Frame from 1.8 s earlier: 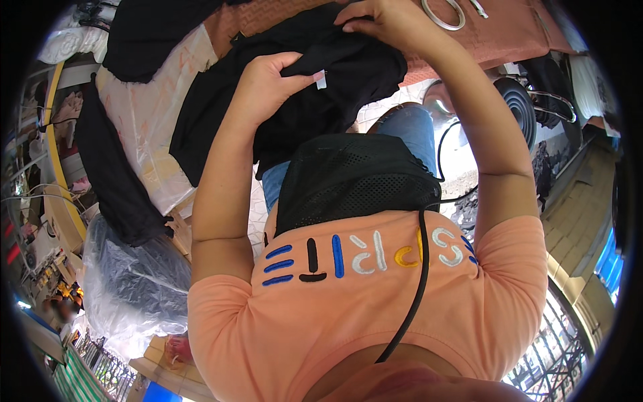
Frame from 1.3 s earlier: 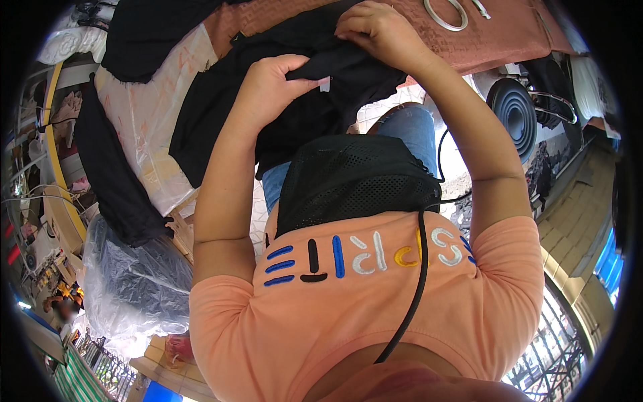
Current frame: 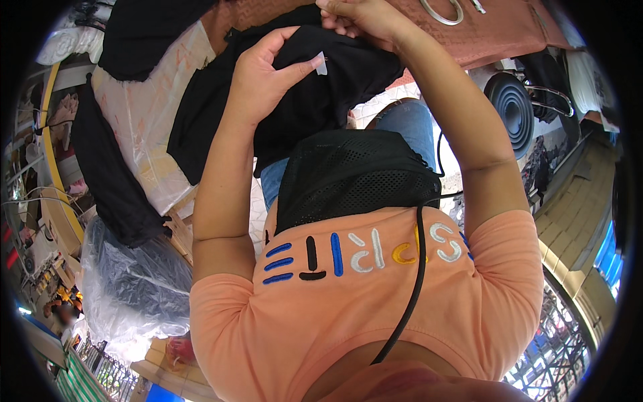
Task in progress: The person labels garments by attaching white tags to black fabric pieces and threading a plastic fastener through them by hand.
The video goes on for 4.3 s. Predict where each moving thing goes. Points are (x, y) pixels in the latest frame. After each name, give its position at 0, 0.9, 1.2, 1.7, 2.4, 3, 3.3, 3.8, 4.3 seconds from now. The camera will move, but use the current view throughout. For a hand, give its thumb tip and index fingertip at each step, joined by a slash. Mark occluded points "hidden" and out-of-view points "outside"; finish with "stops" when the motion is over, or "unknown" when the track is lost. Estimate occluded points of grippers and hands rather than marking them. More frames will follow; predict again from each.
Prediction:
black shirt with white tag: (291, 90) (293, 97) (293, 97) (293, 97) (294, 96) (248, 3) (290, 76) stops
sewing needle with thread: hidden hidden hidden hidden hidden hidden (346, 17) (390, 26) (518, 5)
left hand: (317, 65)/(310, 38) (315, 59)/(314, 41) (313, 58)/(312, 39) (313, 58)/(311, 38) (290, 53)/(293, 45) unknown
right hand: (323, 5)/(325, 17) (332, 57)/(329, 53) (329, 55)/(324, 51) (327, 56)/(324, 51) (330, 48)/(329, 39) unknown

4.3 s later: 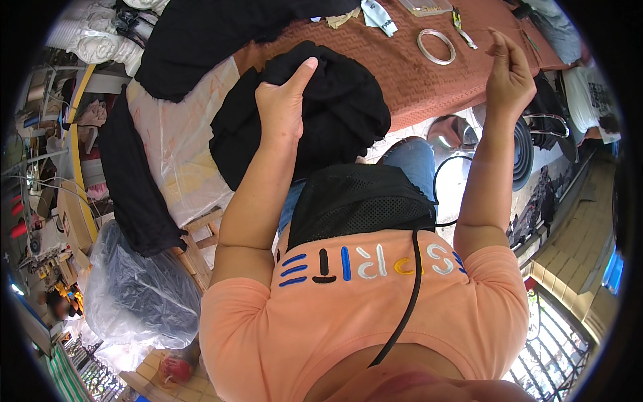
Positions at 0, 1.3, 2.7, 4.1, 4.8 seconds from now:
sewing needle with thread: (489, 34) (347, 81) (350, 79) (349, 76) (347, 73)
left hand: (313, 60)/(308, 73) (335, 82)/(331, 72) (342, 80)/(337, 73) (343, 79)/(342, 80) (345, 69)/(342, 63)
right hand: (494, 38)/(491, 32) (357, 98)/(349, 90) (359, 94)/(351, 85) (358, 90)/(357, 85) (370, 68)/(371, 63)

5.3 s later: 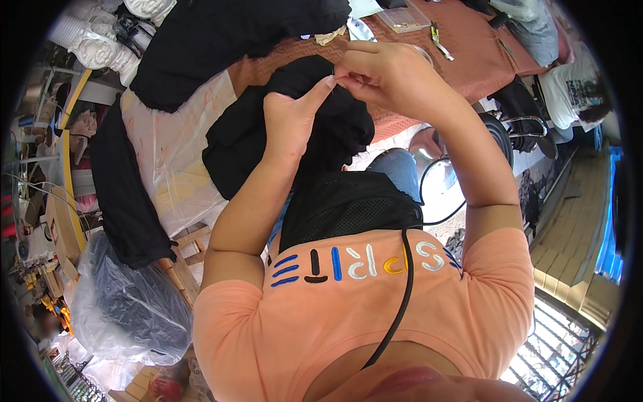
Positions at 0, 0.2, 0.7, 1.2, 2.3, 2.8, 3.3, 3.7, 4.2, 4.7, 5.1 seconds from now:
black shirt with white tag: (291, 126) (291, 125) (293, 121) (288, 120) (304, 134) (302, 134) (304, 134) (310, 136) (327, 144) (327, 145) (319, 140)
sewing needle with thread: (334, 80) (336, 85) (326, 76) (310, 62) (339, 67) (365, 25) outside hidden hidden hidden hidden
left hand: (333, 82)/(327, 73) (336, 83)/(331, 73) (327, 74)/(320, 65) (306, 53)/(305, 50) (336, 79)/(333, 69) (339, 86)/(337, 79) (334, 85)/(335, 80) (324, 81)/(324, 75) (343, 79)/(340, 73) (345, 81)/(342, 75) (332, 72)/(328, 68)
right hand: (348, 83)/(349, 73) (358, 75)/(359, 66) (352, 81)/(356, 75) (348, 151)/(348, 140) (338, 68)/(341, 69) (377, 21)/(375, 22) outside outside (476, 23)/(476, 23) (481, 26)/(481, 26) (455, 16)/(454, 17)

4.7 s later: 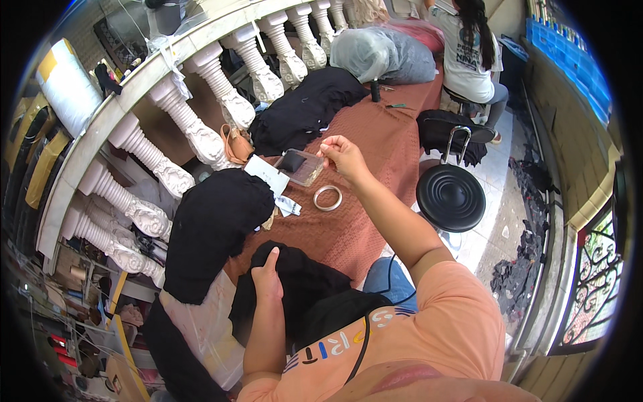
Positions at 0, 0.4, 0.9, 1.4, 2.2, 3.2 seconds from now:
black shirt with white tag: (289, 291) (288, 290) (292, 288) (279, 291) (264, 298) (225, 281)
left hand: (277, 250)/(276, 246) (270, 248)/(270, 245) (264, 244)/(263, 240) (257, 269)/(263, 270) outside (189, 219)/(206, 225)
right hand: (323, 146)/(324, 145) (304, 159)/(306, 159) (320, 153)/(321, 150) (281, 189)/(282, 189) (287, 267)/(276, 258) (222, 200)/(221, 199)

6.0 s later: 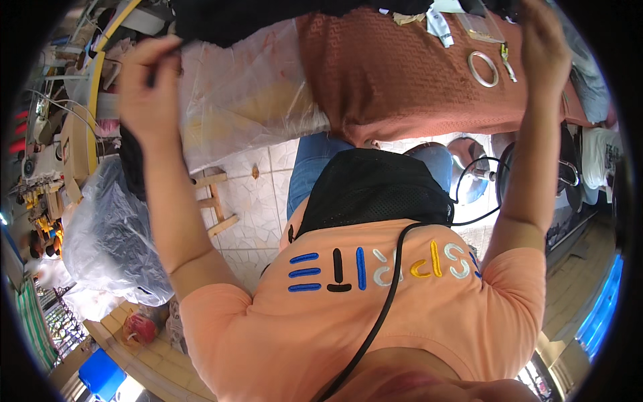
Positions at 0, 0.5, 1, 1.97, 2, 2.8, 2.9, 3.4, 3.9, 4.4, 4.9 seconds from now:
black shirt with white tag: (321, 8) (330, 61) (327, 74) (317, 63) (318, 63) (323, 58) (323, 57) (319, 56) (312, 56) (319, 48) (320, 38)
left hand: (174, 54)/(172, 45) (284, 142)/(282, 134) (262, 146)/(272, 136) (337, 98)/(335, 87) (337, 98)/(335, 88) (340, 97)/(338, 73) (336, 92)/(333, 71) (328, 88)/(326, 81) (327, 86)/(324, 82) (303, 43)/(301, 41) (376, 67)/(377, 60)
right hand: outside (459, 88)/(454, 81) (474, 103)/(468, 95) (385, 83)/(385, 85) (390, 79)/(388, 83) (398, 87)/(396, 90) (392, 101)/(389, 101) (428, 66)/(427, 59) (369, 38)/(363, 43) (359, 118)/(354, 118) (347, 62)/(346, 53)

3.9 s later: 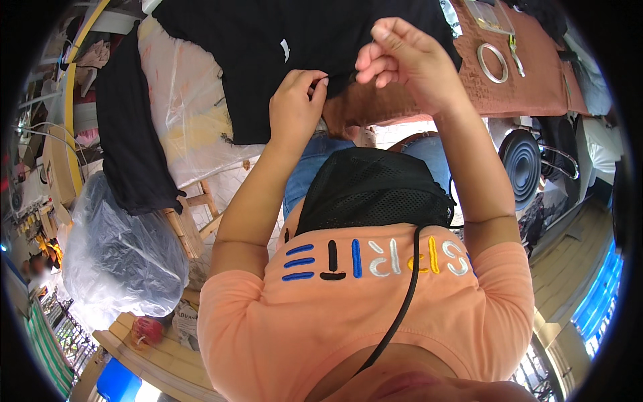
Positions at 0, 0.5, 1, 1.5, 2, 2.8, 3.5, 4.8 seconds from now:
black shirt with white tag: (306, 48) (315, 40) (315, 26) outside outside outside outside outside
left hand: (324, 83)/(321, 77) (296, 35)/(293, 32) (390, 70)/(391, 61) (330, 31)/(318, 18) (353, 60)/(358, 36) (379, 69)/(383, 33) (381, 70)/(377, 28) (332, 67)/(328, 12)
right hand: (379, 31)/(370, 36) (372, 135)/(368, 138) (343, 50)/(341, 40) (345, 2)/outside (391, 41)/(378, 28) (380, 58)/(369, 46) (373, 61)/(360, 50) (381, 52)/(369, 39)

